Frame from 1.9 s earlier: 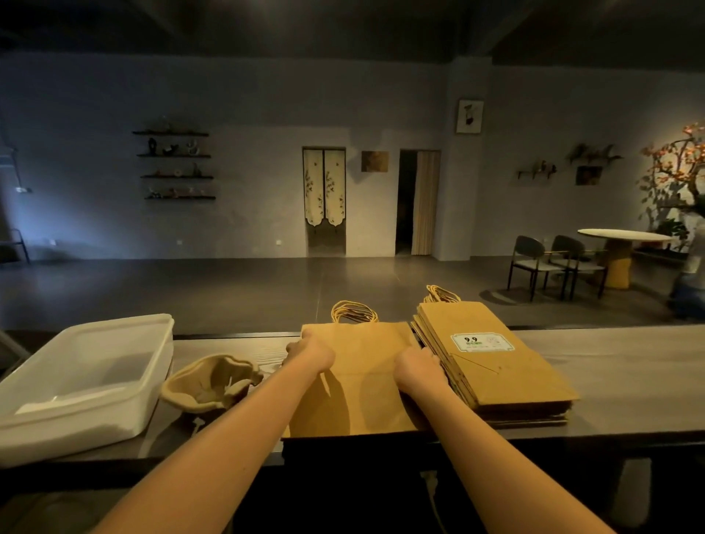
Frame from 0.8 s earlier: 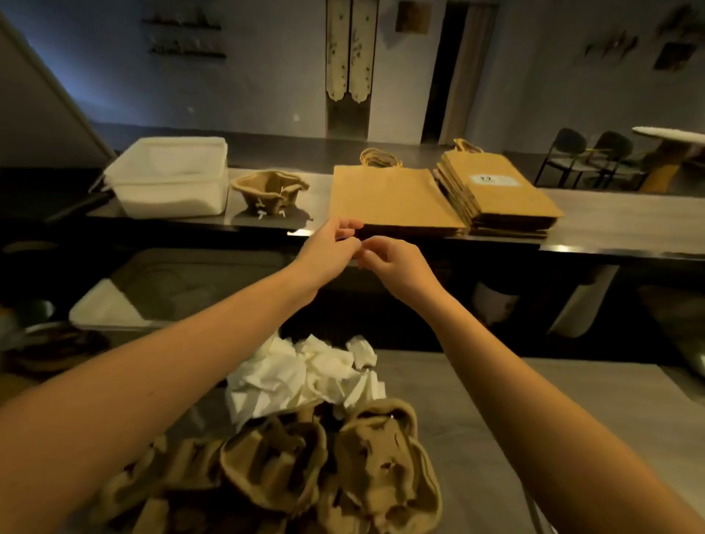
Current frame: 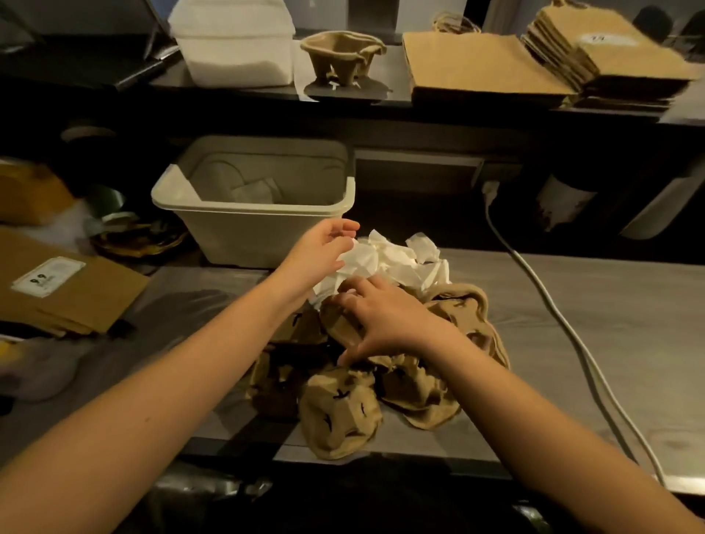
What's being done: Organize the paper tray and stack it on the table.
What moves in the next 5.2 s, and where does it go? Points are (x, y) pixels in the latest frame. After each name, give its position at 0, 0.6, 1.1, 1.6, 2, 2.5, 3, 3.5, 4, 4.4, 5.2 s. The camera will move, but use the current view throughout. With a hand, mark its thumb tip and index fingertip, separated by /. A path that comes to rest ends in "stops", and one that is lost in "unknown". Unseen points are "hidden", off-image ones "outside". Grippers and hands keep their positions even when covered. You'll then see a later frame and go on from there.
brown pulp cup tray: (346, 319) (365, 268) (312, 264) (310, 267) hidden hidden hidden hidden hidden hidden hidden
brown pulp cup tray: (457, 314) (442, 313) (431, 312) (408, 247) (361, 286) (362, 279) (371, 299) hidden hidden hidden hidden
brown pulp cup tray: hidden hidden hidden (422, 311) (422, 311) (443, 316) (427, 205) (353, 265) (354, 294) (350, 278) (378, 268)
brown pulp cup tray: hidden hidden hidden hidden hidden hidden (432, 308) (432, 308) (432, 308) (446, 312) (463, 244)
left hand: (352, 239)/(360, 224) (322, 231)/(340, 243) (294, 245)/(313, 251) (296, 242)/(305, 246) (320, 237)/(366, 267) (337, 239)/(368, 254) (349, 252)/(371, 279) (326, 250)/(365, 269) (336, 245)/(377, 278) (344, 262)/(361, 269) (358, 240)/(373, 255)
right hand: (335, 353)/(328, 288) (390, 240)/(379, 232) (390, 310)/(410, 296) (437, 215)/(445, 208) (389, 245)/(387, 233) (431, 315)/(459, 284) (467, 213)/(443, 216) (433, 232)/(412, 232) (382, 267)/(382, 236) (472, 288)/(471, 268) (481, 228)/(484, 208)

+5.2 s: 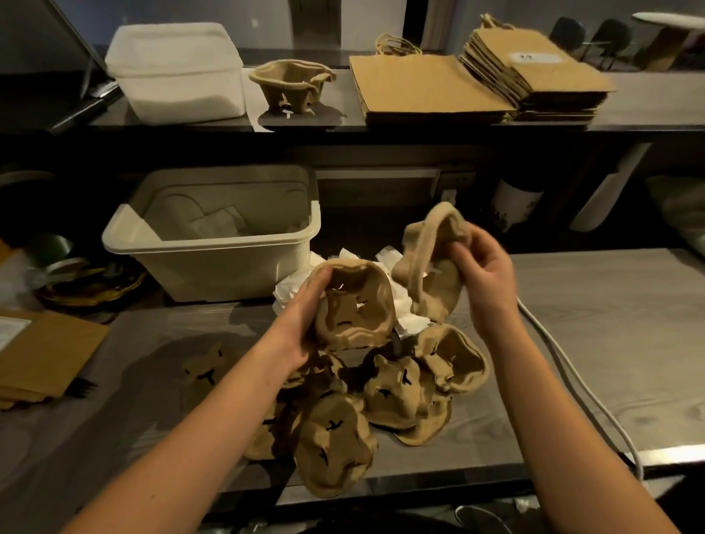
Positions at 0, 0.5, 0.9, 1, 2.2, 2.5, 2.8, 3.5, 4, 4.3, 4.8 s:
brown pulp cup tray: (432, 262) (360, 314) (354, 310) (358, 314) hidden hidden hidden hidden hidden hidden hidden
brown pulp cup tray: (452, 358) (452, 358) (446, 358) (447, 359) (346, 327) (344, 330) (334, 330) hidden hidden hidden hidden
brown pulp cup tray: (397, 391) (397, 391) (397, 391) (397, 391) (397, 391) (399, 392) (394, 381) (353, 298) (332, 294) (336, 289) hidden
brown pulp cup tray: (424, 423) (424, 423) (424, 423) (424, 423) (424, 423) (424, 423) (424, 423) (424, 423) (411, 390) (411, 371) (386, 290)
left hand: (330, 267)/(346, 278) (321, 266)/(365, 291) (334, 283)/(350, 289) (340, 285)/(355, 290) (343, 295)/(341, 286) (338, 297)/(342, 291) (331, 296)/(336, 292) (308, 263)/(351, 287) (307, 265)/(329, 271) (311, 265)/(331, 269) (348, 286)/(343, 287)
right hand: (447, 244)/(447, 225) (380, 279)/(379, 254) (451, 330)/(463, 313) (454, 344)/(465, 333) (402, 292)/(388, 279) (409, 355)/(420, 355) (410, 342)/(405, 342) (321, 323)/(316, 299) (388, 361)/(411, 338) (398, 356)/(413, 338) (397, 265)/(374, 276)

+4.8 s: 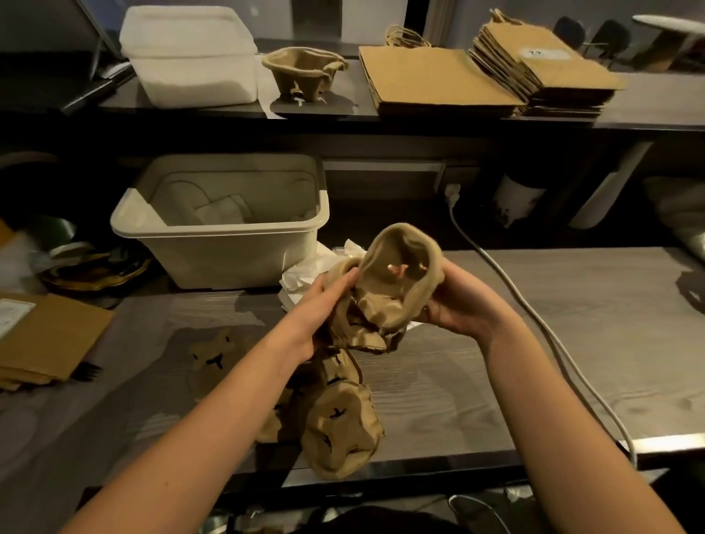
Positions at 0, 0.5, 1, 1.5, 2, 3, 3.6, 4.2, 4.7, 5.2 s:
brown pulp cup tray: (397, 277) (373, 277) (415, 256) (362, 280) (288, 254) hidden hidden hidden hidden hidden
brown pulp cup tray: hidden hidden hidden hidden (286, 344) (297, 249) (298, 267) (302, 276) (312, 263) (309, 261)
brown pulp cup tray: (342, 428) (342, 428) (342, 428) (342, 428) (342, 428) (342, 428) (342, 428) (348, 460) (351, 446) (394, 301)
left hand: (358, 274)/(352, 276) (340, 264)/(341, 273) (333, 247)/(327, 249) (315, 243)/(361, 269) (279, 246)/(269, 233) (254, 239)/(257, 237) (278, 255)/(262, 239) (283, 266)/(270, 252) (292, 253)/(277, 239) (291, 247)/(278, 236)
right hand: (408, 253)/(384, 265) (423, 232)/(405, 236) (437, 249)/(439, 231) (389, 251)/(376, 219) (357, 276)/(353, 266) (343, 253)/(335, 261) (338, 277)/(350, 264) (350, 383)/(355, 386) (346, 398)/(354, 403) (413, 277)/(416, 281)

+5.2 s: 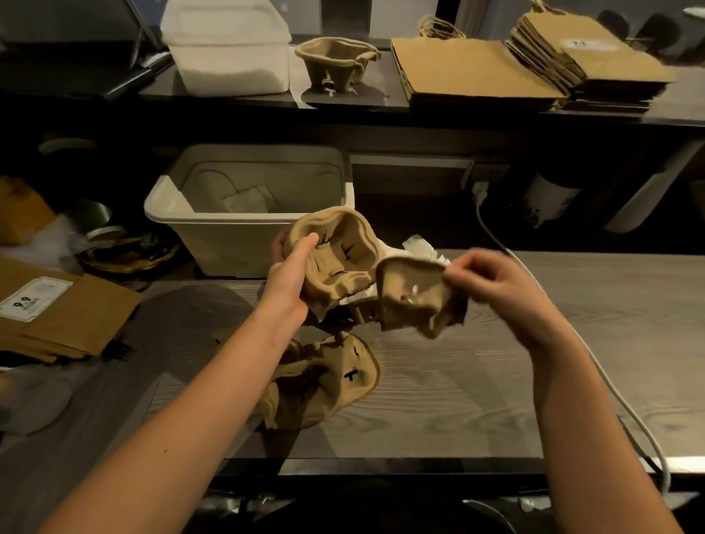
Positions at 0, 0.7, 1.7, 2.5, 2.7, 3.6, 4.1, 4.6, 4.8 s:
brown pulp cup tray: (421, 295) (346, 264) (286, 254) hidden hidden hidden hidden hidden hidden
brown pulp cup tray: (300, 393) (300, 393) (302, 384) (343, 287) (343, 289) (352, 312) (344, 300) (292, 273) (282, 274)
brown pulp cup tray: (348, 367) (348, 367) (348, 367) (348, 367) (348, 367) (348, 367) (348, 367) (348, 367) (333, 372)
left hand: (316, 238)/(304, 226) (305, 244)/(321, 256) (268, 243)/(268, 239) (305, 259)/(320, 267) (304, 258)/(319, 264) (329, 285)/(344, 309) (336, 282)/(339, 271) (275, 264)/(274, 251) (266, 265)/(268, 254)
right hand: (440, 272)/(443, 276) (325, 288)/(321, 269) (319, 357)/(318, 346) (363, 246)/(360, 228) (360, 248)/(351, 229) (328, 267)/(311, 260) (334, 258)/(316, 244) (341, 385)/(332, 323) (353, 380)/(349, 326)

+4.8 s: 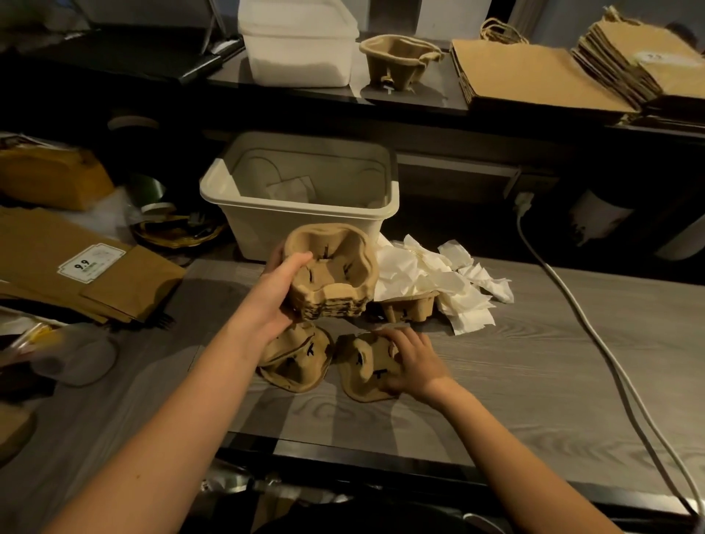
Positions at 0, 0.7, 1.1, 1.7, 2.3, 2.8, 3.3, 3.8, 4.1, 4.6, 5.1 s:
brown pulp cup tray: (371, 366) (411, 282) (405, 313) (392, 322) (357, 311) (353, 304) hidden hidden hidden hidden hidden
brown pulp cup tray: (408, 307) hidden hidden hidden (419, 311) (433, 291) (391, 302) (375, 304) (397, 291) (386, 308) (398, 331)
left hand: (312, 254)/(312, 244) (341, 272)/(340, 255) (344, 280)/(342, 273) (326, 269)/(368, 285) (334, 295)/(335, 288) (333, 290)/(329, 281) (348, 285)/(339, 267) (351, 289)/(345, 292) (361, 297)/(367, 320) (357, 292)/(376, 337) (373, 307)/(386, 346)
right hand: (380, 377)/(380, 323) (411, 279)/(424, 239) (415, 288)/(417, 254) (396, 274)/(387, 252) (426, 300)/(424, 295) (467, 282)/(460, 286) (392, 229)/(385, 231) (346, 272)/(348, 242) (385, 246)/(368, 223) (381, 271)/(360, 250) (371, 313)/(336, 304)

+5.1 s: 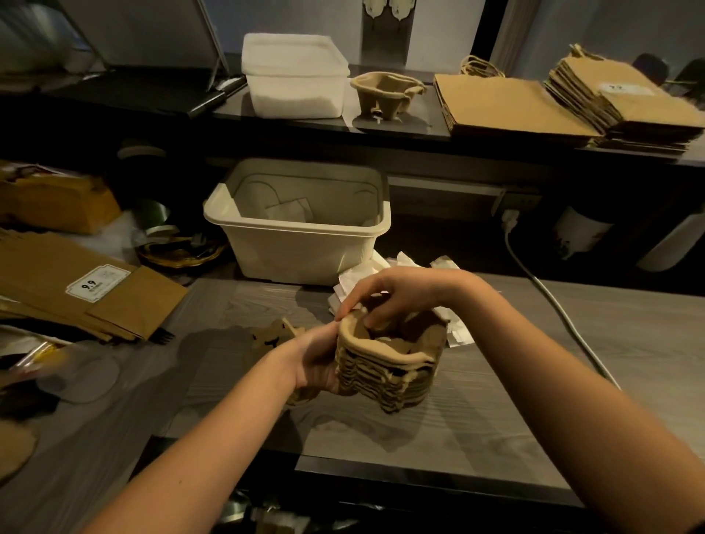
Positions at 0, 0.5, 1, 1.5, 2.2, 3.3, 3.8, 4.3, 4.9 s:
brown pulp cup tray: (391, 339) (390, 344) (378, 302) (373, 325) (293, 276) (298, 279) hidden hidden hidden
brown pulp cup tray: (272, 342) (272, 342) (272, 342) (272, 342) (271, 354) (353, 249) (325, 288) (289, 277) (279, 283)
brown pulp cup tray: (302, 386) (302, 386) (302, 386) (302, 386) (302, 386) (302, 386) (302, 386) (309, 360) (342, 327)
left hand: (367, 317)/(380, 355) (367, 307)/(392, 343) (347, 300)/(372, 326) (333, 288)/(364, 303) (274, 263)/(274, 256) (285, 269)/(277, 253) (287, 260)/(326, 274) (269, 266)/(271, 260) (260, 273)/(259, 264)
right hand: (365, 323)/(332, 315) (361, 322)/(338, 305) (367, 280)/(357, 260) (367, 297)/(349, 269) (283, 351)/(312, 301) (362, 254)/(358, 250) (348, 282)/(348, 245) (319, 350)/(334, 328) (338, 352)/(362, 303)

